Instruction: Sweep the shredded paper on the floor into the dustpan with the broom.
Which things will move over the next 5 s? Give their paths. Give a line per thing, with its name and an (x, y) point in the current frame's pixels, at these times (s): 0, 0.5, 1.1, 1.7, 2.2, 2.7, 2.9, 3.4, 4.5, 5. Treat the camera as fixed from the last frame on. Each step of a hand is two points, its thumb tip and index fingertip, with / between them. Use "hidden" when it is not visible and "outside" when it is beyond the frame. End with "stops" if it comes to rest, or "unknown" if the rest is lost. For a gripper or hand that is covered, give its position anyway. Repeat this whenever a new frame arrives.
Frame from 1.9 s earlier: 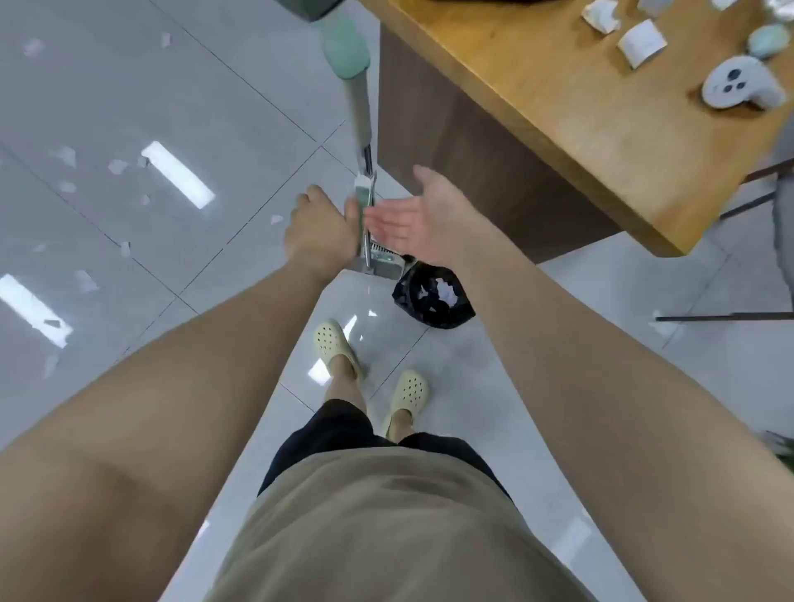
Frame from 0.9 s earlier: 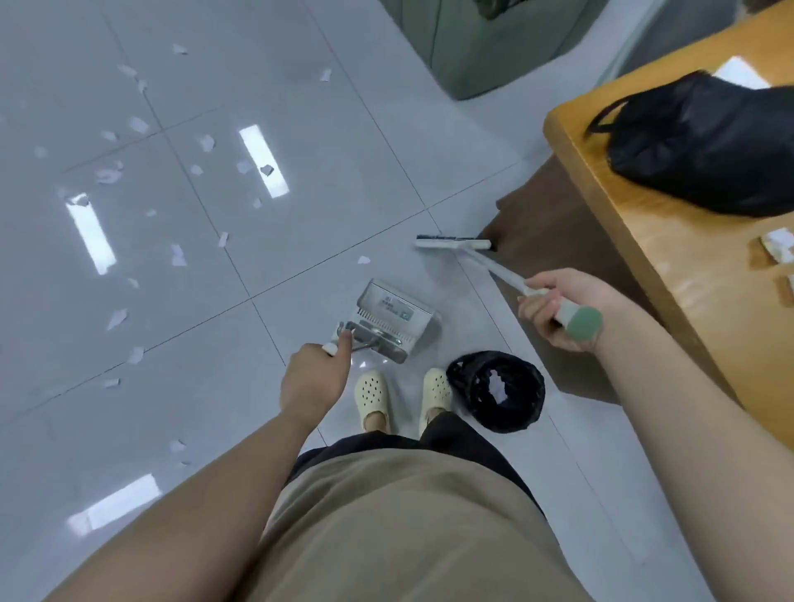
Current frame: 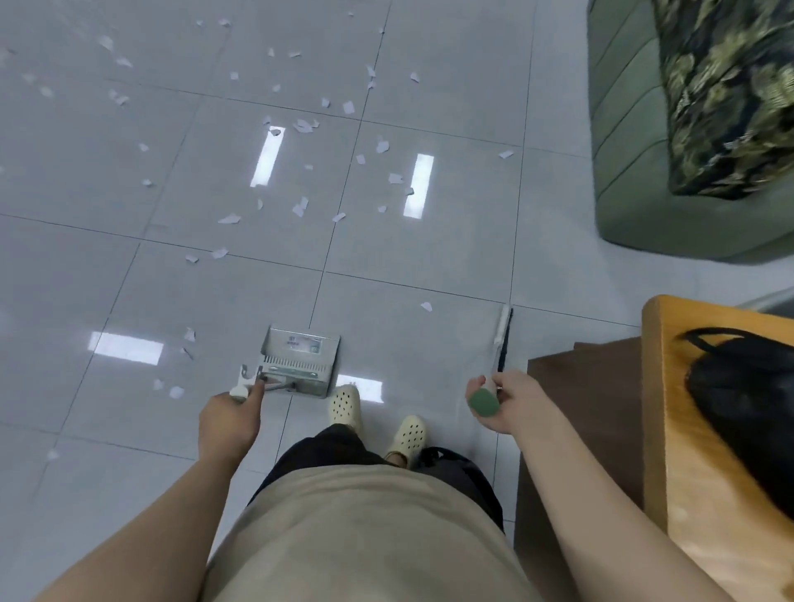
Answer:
broom with green-tipped handle: (494, 366) (449, 338) (283, 277) (382, 192) (465, 151) (410, 124) (339, 130) (195, 91) (516, 43) (510, 39)
white long-handled dustpan: (298, 361) (264, 349) (212, 329) (247, 244) (300, 196) (265, 157) (238, 154) (209, 145) (390, 48) (361, 38)
left hand: (258, 382)/(252, 420) (231, 388)/(227, 428) (170, 354)/(162, 394) (224, 277)/(228, 311) (263, 216)/(269, 246) (248, 175)/(254, 202) (214, 166)/(219, 195) (203, 164)/(204, 185) (374, 75)/(381, 93) (356, 56)/(360, 85)
right hand: (487, 383)/(481, 374) (413, 367)/(420, 362) (297, 318)/(310, 310) (384, 221)/(388, 212) (462, 156)/(468, 157) (403, 150)/(396, 140) (339, 170)/(332, 160) (233, 108)/(244, 101) (507, 64)/(506, 59) (510, 48)/(514, 53)

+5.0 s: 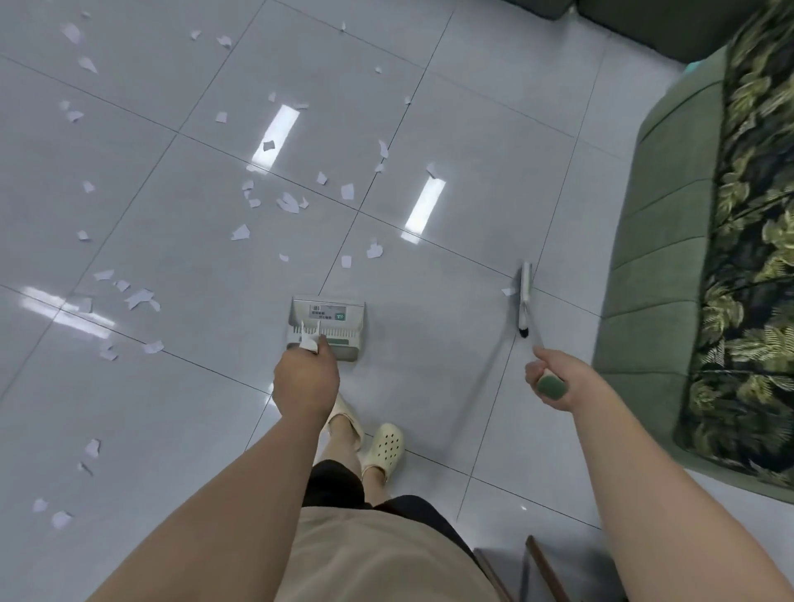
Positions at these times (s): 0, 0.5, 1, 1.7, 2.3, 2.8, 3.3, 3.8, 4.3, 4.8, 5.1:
broom with green-tipped handle: (533, 335) (351, 275) (265, 217) (356, 240) (383, 122) (503, 116) (396, 119) (221, 69) outside (427, 4) (432, 15)
white long-handled dustpan: (328, 328) (288, 297) (263, 301) (284, 288) (359, 218) (324, 176) (286, 151) (262, 157) (278, 143) (324, 113) (329, 75)
left hand: (320, 334)/(319, 365) (300, 308)/(305, 344) (282, 315)/(287, 347) (288, 301)/(290, 335) (325, 229)/(332, 255) (314, 177)/(317, 206) (268, 155)/(279, 181) (264, 159)/(265, 191) (267, 154)/(272, 177) (288, 118)/(293, 149) (286, 76)/(297, 111)
right hand: (530, 353)/(534, 360) (368, 336)/(367, 327) (303, 263)/(305, 253) (354, 286)/(350, 276) (433, 177)/(446, 164) (515, 160)/(511, 155) (409, 159)/(402, 158) (265, 91)/(278, 73) (329, 12)/(342, 8) (426, 40)/(423, 33) (431, 64)/(427, 62)

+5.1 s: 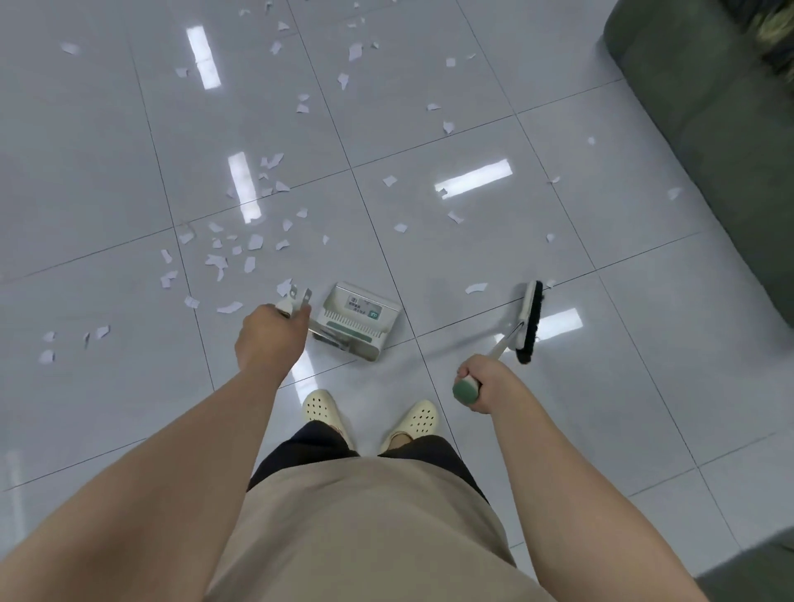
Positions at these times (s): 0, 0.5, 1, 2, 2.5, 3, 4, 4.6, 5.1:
broom with green-tipped handle: (505, 343) (512, 317) (391, 219) (629, 223) (608, 222) (589, 136) (484, 125) (559, 60) (761, 72)
white long-handled dustpan: (354, 320) (374, 253) (336, 231) (393, 224) (500, 179) (518, 171) (450, 143) (504, 117) (604, 84)
left hand: (305, 303)/(291, 334) (346, 248)/(331, 271) (302, 223)/(290, 245) (362, 221)/(354, 238) (475, 192)/(466, 209) (490, 175)/(484, 191) (428, 154)/(425, 171) (513, 129)/(512, 136) (597, 111)/(597, 116)
right hand: (460, 384)/(460, 377) (480, 341)/(482, 347) (384, 258)/(387, 248) (598, 268)/(595, 264) (604, 270)/(600, 265) (610, 177)/(634, 158) (502, 165)/(492, 170) (581, 95)/(590, 80) (758, 116)/(757, 110)

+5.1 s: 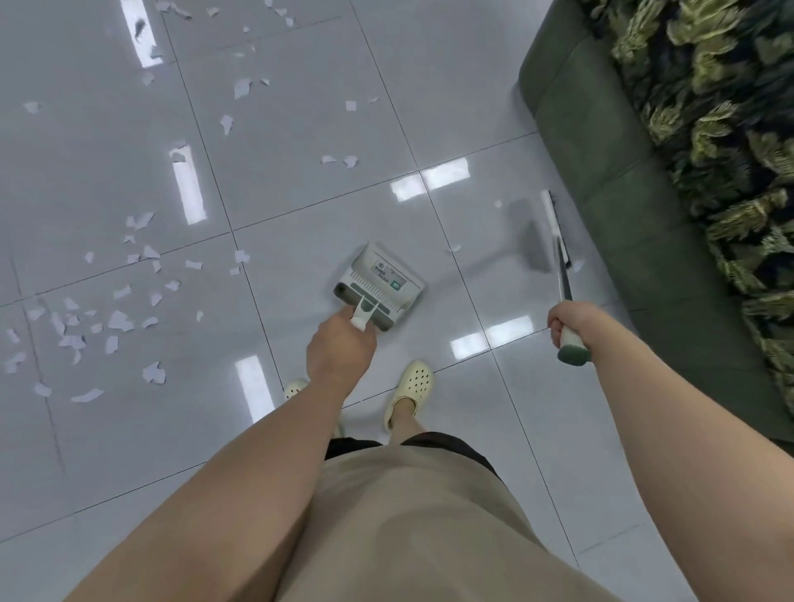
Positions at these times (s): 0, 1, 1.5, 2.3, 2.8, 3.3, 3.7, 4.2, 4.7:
broom with green-tipped handle: (562, 276) (483, 277) (371, 219) (522, 166) (469, 119) outside outside outside (328, 2)
white long-handled dustpan: (378, 287) (397, 276) (346, 298) (343, 176) (358, 133) (355, 121) (313, 114) (234, 100) (220, 69)
left hand: (366, 322)/(367, 328) (373, 291)/(364, 292) (315, 321)/(320, 335) (325, 189)/(326, 199) (327, 150)/(331, 155) (328, 140)/(336, 147) (282, 138)/(288, 141) (220, 108)/(226, 116) (197, 88)/(203, 93)
right hand: (557, 326)/(554, 321) (472, 321)/(468, 319) (425, 273)/(431, 262) (522, 204)/(540, 197) (469, 167)/(461, 167) (422, 8)/outside outside (350, 11)/outside (337, 42)/(335, 41)

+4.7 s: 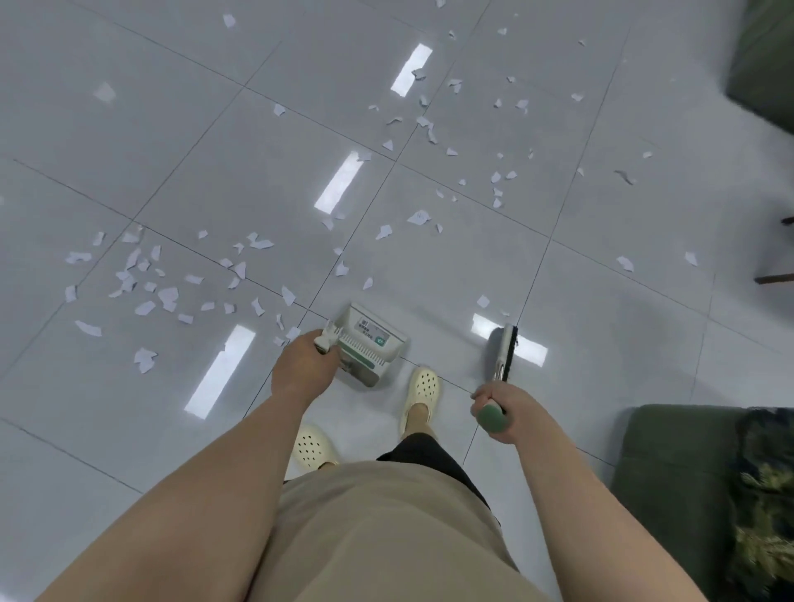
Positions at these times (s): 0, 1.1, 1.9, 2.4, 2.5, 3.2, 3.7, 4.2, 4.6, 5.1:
broom with green-tipped handle: (499, 372) (569, 239) (395, 172) (373, 106) (421, 113) (659, 196) (635, 160) (492, 57) outside (673, 57)
white long-handled dustpan: (367, 344) (464, 254) (357, 194) (355, 178) (368, 173) (544, 154) (540, 139) (455, 69) (430, 39) (555, 48)
left hand: (335, 343)/(336, 352) (428, 259)/(428, 267) (332, 206)/(335, 207) (327, 189)/(329, 195) (350, 184)/(354, 189) (515, 156)/(519, 158) (505, 138)/(511, 133) (430, 80)/(432, 75) (423, 57)/(427, 50) (542, 58)/(541, 60)
right hand: (477, 409)/(477, 403) (562, 268)/(577, 265) (384, 211)/(384, 206) (397, 141)/(411, 134) (439, 148)/(454, 143) (635, 223)/(634, 221) (614, 174)/(614, 175) (487, 88)/(484, 85) (495, 27)/(503, 23) (640, 90)/(641, 86)

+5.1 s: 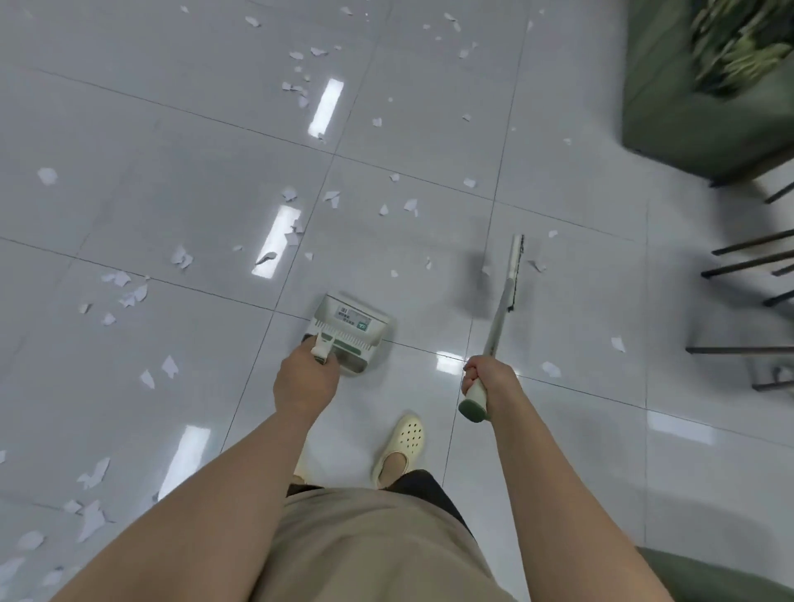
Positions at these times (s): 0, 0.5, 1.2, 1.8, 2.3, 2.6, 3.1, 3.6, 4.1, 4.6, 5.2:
broom with green-tipped handle: (498, 325) (637, 399) (441, 286) (368, 200) (642, 251) (736, 307) (682, 262) (490, 152) (388, 82) (591, 83) (624, 99)
white long-handled dustpan: (346, 333) (476, 351) (370, 311) (305, 257) (481, 234) (565, 247) (548, 218) (453, 169) (392, 133) (464, 100) (516, 108)
left hand: (329, 356)/(331, 356) (433, 365)/(435, 367) (338, 341)/(342, 347) (292, 278)/(292, 284) (454, 244)/(454, 250) (530, 247)/(527, 253) (518, 221)/(514, 229) (422, 175)/(422, 182) (396, 151)/(392, 149) (453, 111)/(453, 113) (494, 110)/(493, 112)
right hand: (466, 374)/(466, 369) (617, 421)/(616, 418) (428, 324)/(430, 316) (400, 250)/(409, 240) (622, 290)/(633, 286) (715, 331)/(723, 326) (658, 283)/(662, 279) (481, 186)/(480, 182) (422, 114)/(432, 103) (591, 118)/(599, 106) (612, 121)/(617, 114)

